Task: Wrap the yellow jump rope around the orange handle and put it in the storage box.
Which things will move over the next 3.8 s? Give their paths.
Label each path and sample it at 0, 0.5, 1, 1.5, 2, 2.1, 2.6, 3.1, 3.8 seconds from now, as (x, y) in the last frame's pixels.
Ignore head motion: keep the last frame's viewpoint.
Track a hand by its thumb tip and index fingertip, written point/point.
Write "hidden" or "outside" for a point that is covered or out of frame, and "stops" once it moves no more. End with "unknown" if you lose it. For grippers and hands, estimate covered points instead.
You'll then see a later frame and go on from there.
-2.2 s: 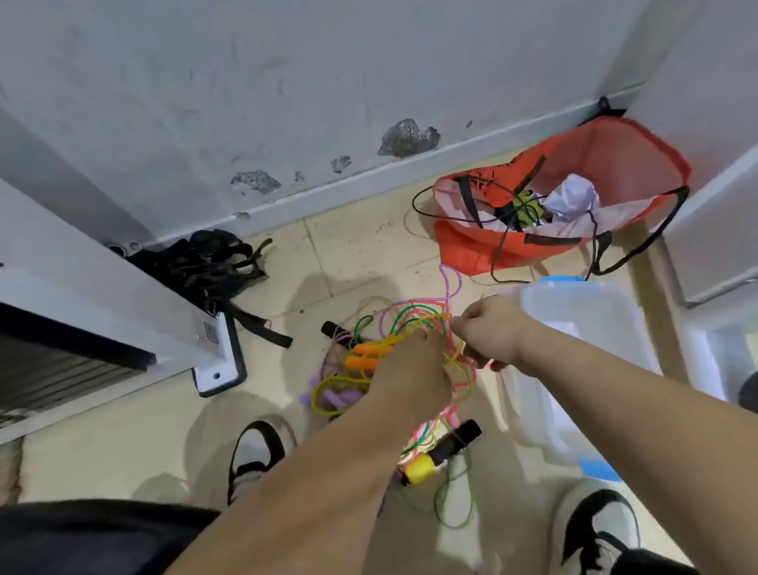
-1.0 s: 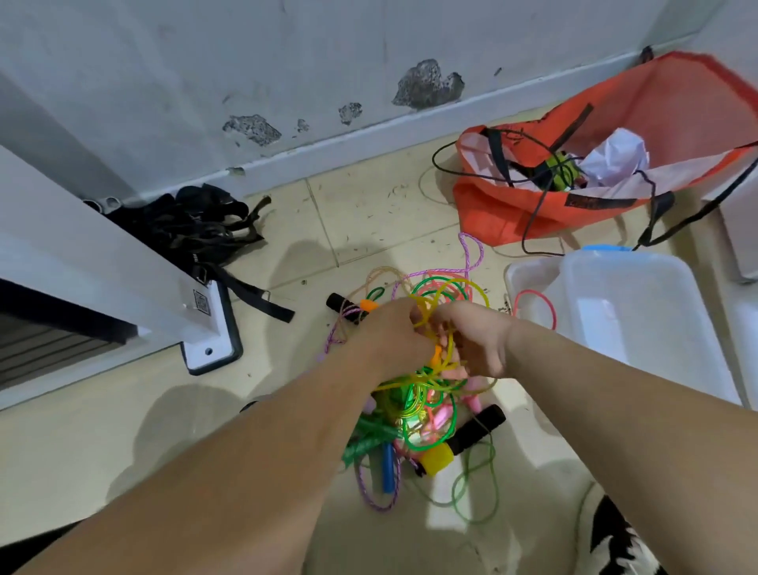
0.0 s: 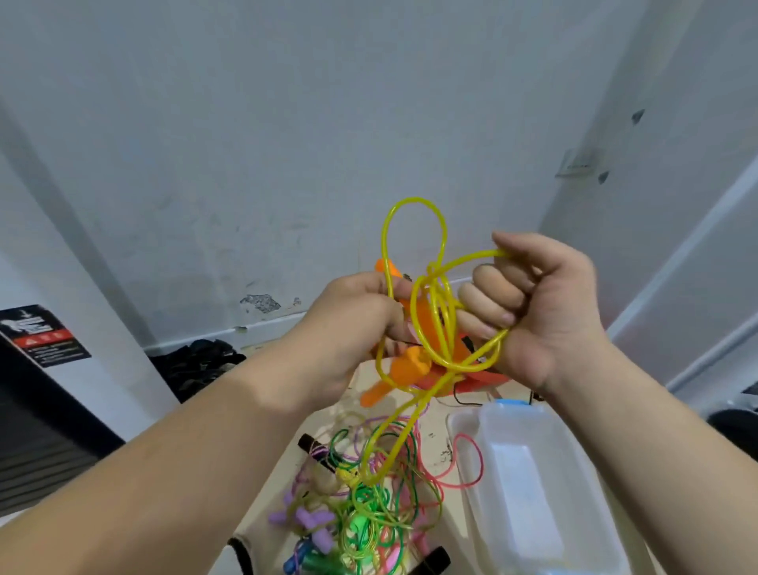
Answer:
yellow jump rope with orange handles: (431, 332) (384, 326) (429, 291) (396, 320) (428, 322) (422, 337) (431, 400) (396, 358) (402, 381)
left hand: (399, 338)/(420, 303) (389, 281)/(399, 238) (385, 273)/(390, 254) (383, 284)/(381, 286) (420, 342)/(431, 294) (384, 361)/(404, 322) (428, 341)/(413, 362) (423, 278)/(432, 300) (377, 296)/(393, 305)
right hand: (492, 242)/(542, 288) (393, 303)/(385, 322) (444, 263)/(429, 271) (433, 319)/(416, 325) (431, 285)/(448, 274) (464, 261)/(483, 257) (460, 259)/(433, 277) (431, 346)/(405, 298) (419, 357)/(420, 348)

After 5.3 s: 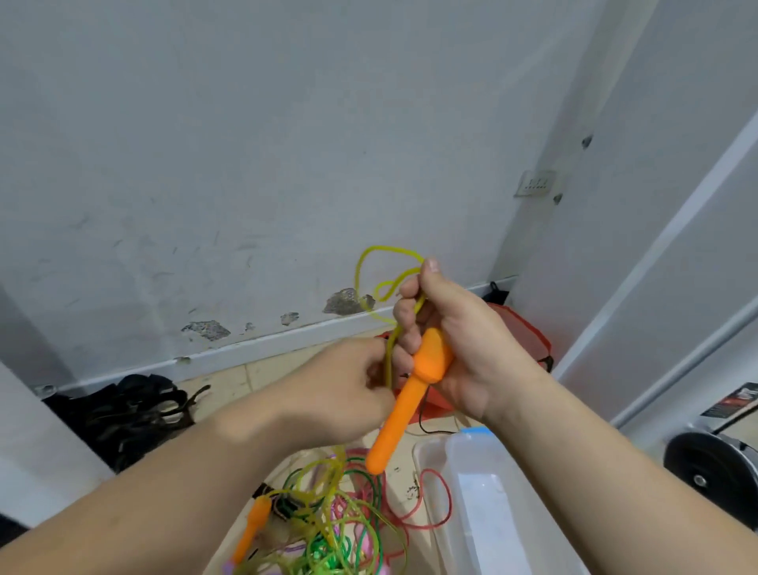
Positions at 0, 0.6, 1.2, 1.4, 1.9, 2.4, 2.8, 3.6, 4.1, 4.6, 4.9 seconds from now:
yellow jump rope with orange handles: (409, 385) (362, 407) (393, 404) (382, 404) (370, 394) (375, 390) (340, 396) (356, 414) (358, 404) (356, 395) (371, 407)
left hand: (386, 392)/(400, 396) (333, 270)/(342, 273) (352, 301)/(367, 319) (323, 277)/(336, 283) (389, 351)/(396, 338) (388, 361)/(377, 348) (345, 312)/(326, 306) (329, 295)/(342, 332) (332, 306)/(340, 309) (344, 321)/(352, 311) (374, 349)/(380, 364)
right hand: (421, 258)/(403, 290) (379, 294)/(368, 346) (401, 276)/(374, 326) (374, 312)/(365, 344) (411, 266)/(395, 296) (401, 276)/(386, 305) (377, 352)/(377, 374) (373, 299)/(359, 334) (379, 305)/(360, 327) (382, 300)/(371, 314) (400, 270)/(379, 296)

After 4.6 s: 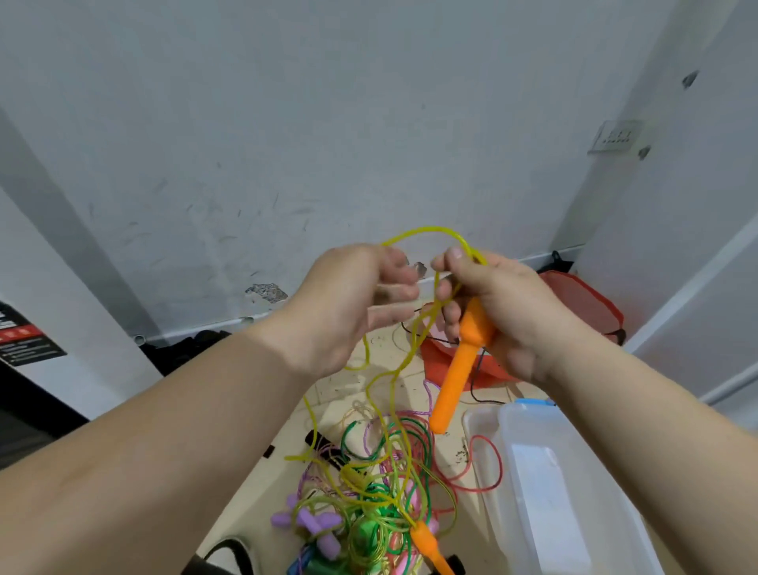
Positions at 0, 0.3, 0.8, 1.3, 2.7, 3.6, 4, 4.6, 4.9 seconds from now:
yellow jump rope with orange handles: (415, 350) (430, 362) (430, 356) (431, 370) (423, 361) (432, 354) (469, 368) (423, 284) (431, 316)
left hand: (403, 275)/(412, 265) (433, 305)/(440, 320) (425, 300)/(436, 284) (436, 310)/(462, 319) (423, 304)/(444, 288) (391, 276)/(404, 280) (431, 328)/(446, 324) (392, 219)/(398, 258) (413, 268)/(409, 287)
right hand: (443, 254)/(432, 268) (465, 221)/(440, 249) (468, 225)/(453, 266) (470, 247)/(454, 295) (451, 249)/(448, 272) (427, 292)/(429, 320) (422, 303)/(454, 302) (425, 320)/(422, 322) (423, 366)/(431, 353)

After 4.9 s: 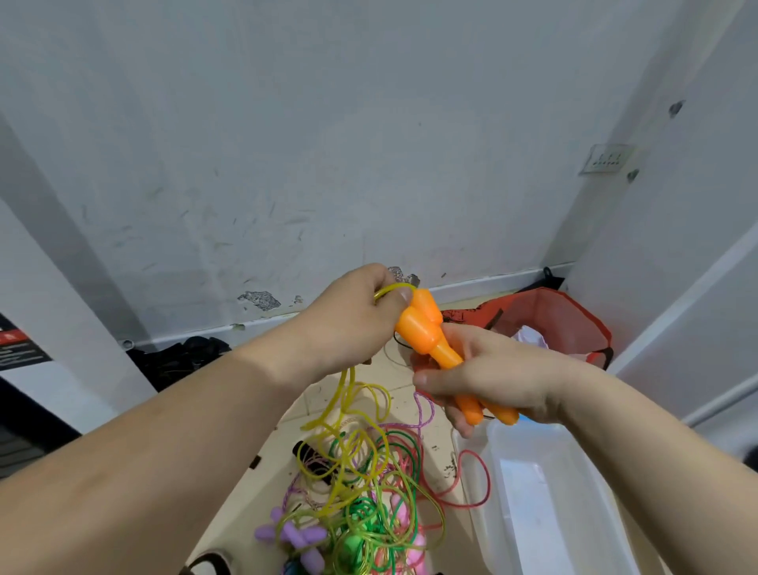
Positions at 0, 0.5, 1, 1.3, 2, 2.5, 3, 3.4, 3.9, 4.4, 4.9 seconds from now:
yellow jump rope with orange handles: (422, 332) (425, 333) (416, 332) (411, 333) (425, 279) (428, 323) (407, 381) (392, 352) (444, 312) (408, 360) (401, 329)
left hand: (405, 284)/(401, 302) (442, 282)/(415, 314) (430, 259)/(386, 304) (413, 246)/(370, 295) (359, 253)/(374, 271) (423, 355)/(403, 368) (421, 337)/(418, 321) (398, 331)/(402, 322) (440, 362)/(413, 375) (413, 308)/(406, 300) (397, 346)/(420, 325)
right hand: (413, 381)/(421, 368) (414, 356)/(440, 353) (387, 357)/(410, 355) (412, 325)/(406, 357) (429, 294)/(418, 298) (440, 347)/(447, 336) (431, 399)/(424, 391) (414, 381)/(396, 319) (456, 334)/(460, 313) (431, 375)/(428, 342) (413, 365)/(402, 297)

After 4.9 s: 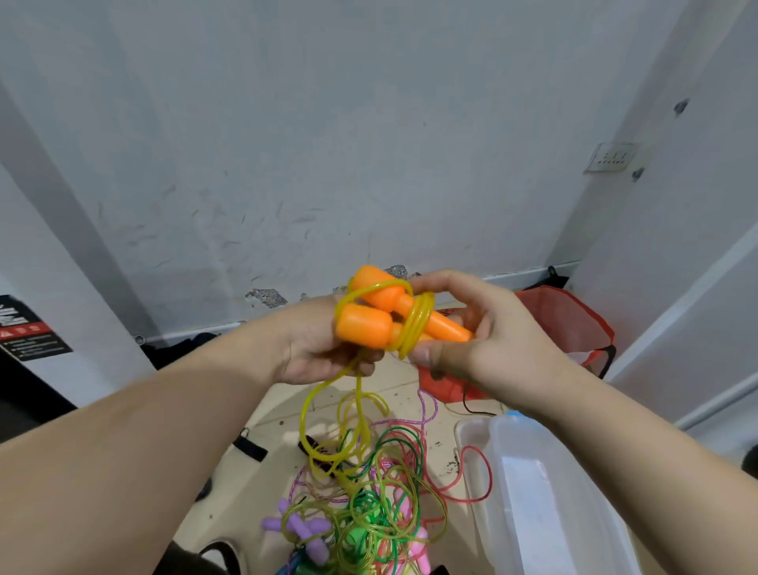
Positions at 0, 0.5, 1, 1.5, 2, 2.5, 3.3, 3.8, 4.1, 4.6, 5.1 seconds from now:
yellow jump rope with orange handles: (403, 322) (455, 313) (394, 349) (471, 296) (398, 340) (453, 287) (392, 351) (490, 287) (491, 302) (441, 338) (371, 368)
left hand: (399, 339)/(422, 319) (417, 324)/(406, 335) (398, 297)/(386, 301) (433, 355)/(418, 366) (410, 303)/(389, 288) (429, 319)/(419, 350) (407, 303)/(399, 300) (424, 279)/(444, 344) (465, 347)/(439, 370) (449, 299)/(416, 320) (384, 315)/(361, 324)
right hand: (414, 356)/(404, 292) (464, 335)/(467, 307) (417, 374)/(405, 306) (471, 320)/(483, 284) (434, 361)/(414, 308) (453, 325)/(465, 269) (428, 370)/(396, 286) (487, 318)/(505, 295) (491, 331)/(503, 315) (446, 361)/(448, 325) (412, 387)/(361, 287)

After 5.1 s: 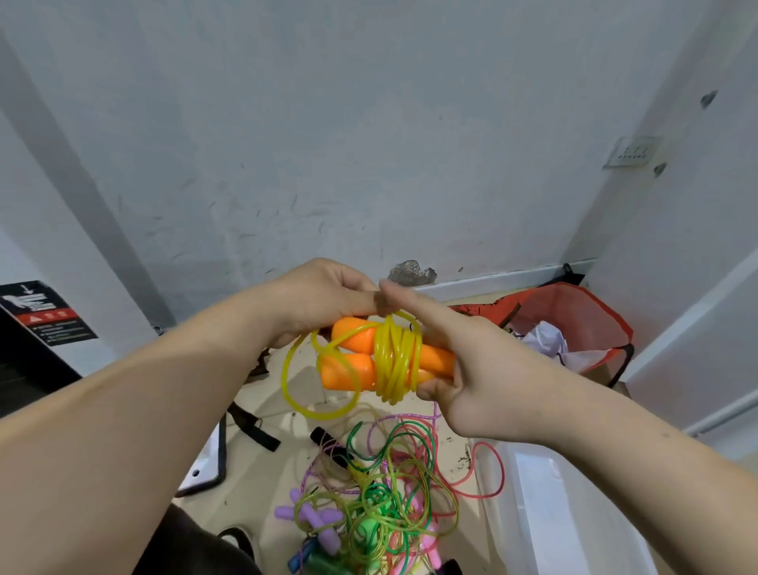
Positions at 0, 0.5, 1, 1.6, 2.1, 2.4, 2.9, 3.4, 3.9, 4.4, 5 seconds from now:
yellow jump rope with orange handles: (391, 359) (475, 301) (467, 332) (403, 347) (397, 338) (440, 284) (467, 280) (475, 286) (486, 286) (486, 305) (483, 301)
left hand: (404, 307)/(380, 316) (438, 373)/(446, 364) (461, 337)/(476, 330) (435, 271)/(411, 296) (410, 305)/(419, 306) (412, 291)/(402, 297) (437, 260)/(445, 313) (453, 258)/(424, 296) (457, 286)/(465, 279) (458, 274)/(444, 255) (486, 309)/(475, 280)
right hand: (432, 379)/(382, 278) (471, 330)/(467, 302) (466, 352)/(449, 305) (430, 367)/(405, 296) (416, 374)/(391, 265) (440, 322)/(426, 285) (445, 311)/(440, 306) (450, 281)/(447, 256) (480, 259)/(447, 268) (478, 277)/(449, 294) (476, 275)/(448, 298)

